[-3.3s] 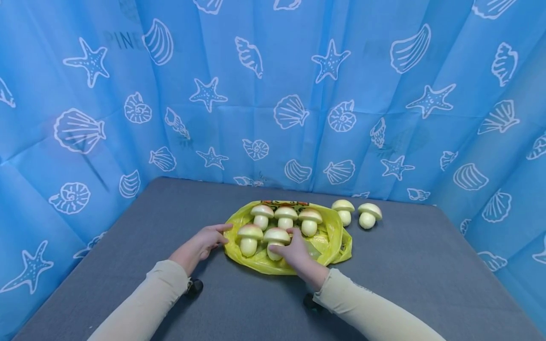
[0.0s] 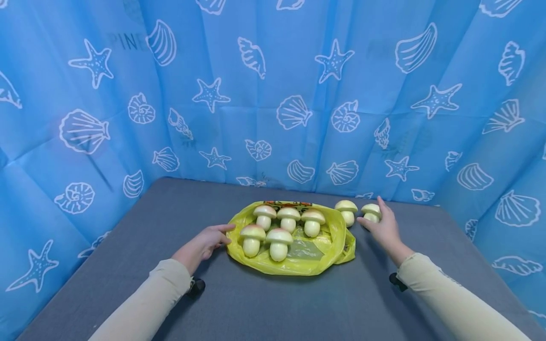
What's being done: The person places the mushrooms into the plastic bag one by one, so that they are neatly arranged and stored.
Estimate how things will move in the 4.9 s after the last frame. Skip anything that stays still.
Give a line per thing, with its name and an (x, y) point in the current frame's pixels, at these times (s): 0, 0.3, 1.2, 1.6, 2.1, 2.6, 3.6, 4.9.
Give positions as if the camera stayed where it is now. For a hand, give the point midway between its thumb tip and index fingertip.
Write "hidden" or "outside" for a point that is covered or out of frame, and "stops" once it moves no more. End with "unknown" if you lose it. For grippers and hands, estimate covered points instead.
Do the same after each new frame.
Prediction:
cream toy mushroom: (371, 215) (371, 215) (371, 216) (370, 216) (371, 219) (375, 220) (375, 223) (361, 231)
right hand: (375, 207) (377, 209) (379, 210) (378, 210) (381, 213) (385, 216) (388, 218) (371, 226)

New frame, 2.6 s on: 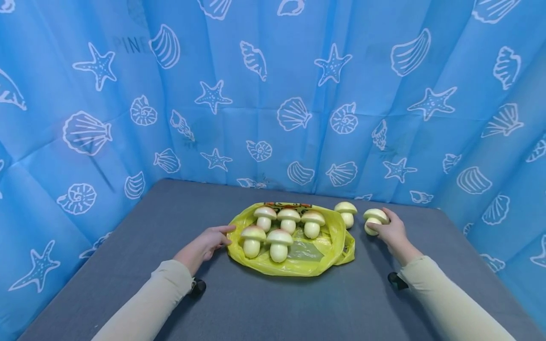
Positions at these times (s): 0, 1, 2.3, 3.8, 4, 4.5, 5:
cream toy mushroom: (375, 221) (374, 223) (361, 231) (315, 242) (312, 243) (307, 248) (305, 247)
right hand: (384, 217) (387, 219) (370, 226) (323, 237) (319, 239) (313, 243) (310, 243)

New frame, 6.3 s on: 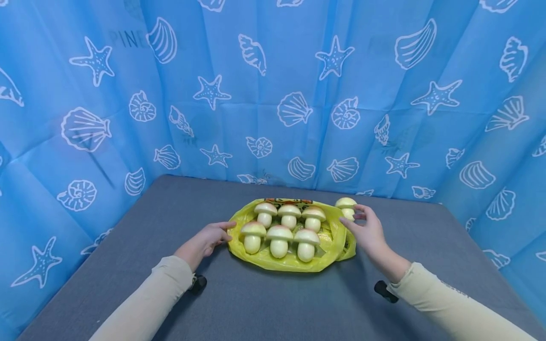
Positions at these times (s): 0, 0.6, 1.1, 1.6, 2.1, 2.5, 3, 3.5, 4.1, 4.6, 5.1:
cream toy mushroom: (346, 208) (346, 208) (346, 208) (346, 208) (346, 208) (349, 210) (354, 214) (357, 217) (362, 218) (362, 222) (349, 230)
right hand: (353, 212) (363, 200) (357, 201) (353, 203) (351, 204) (355, 206) (361, 210) (364, 211) (369, 211) (371, 215) (357, 223)

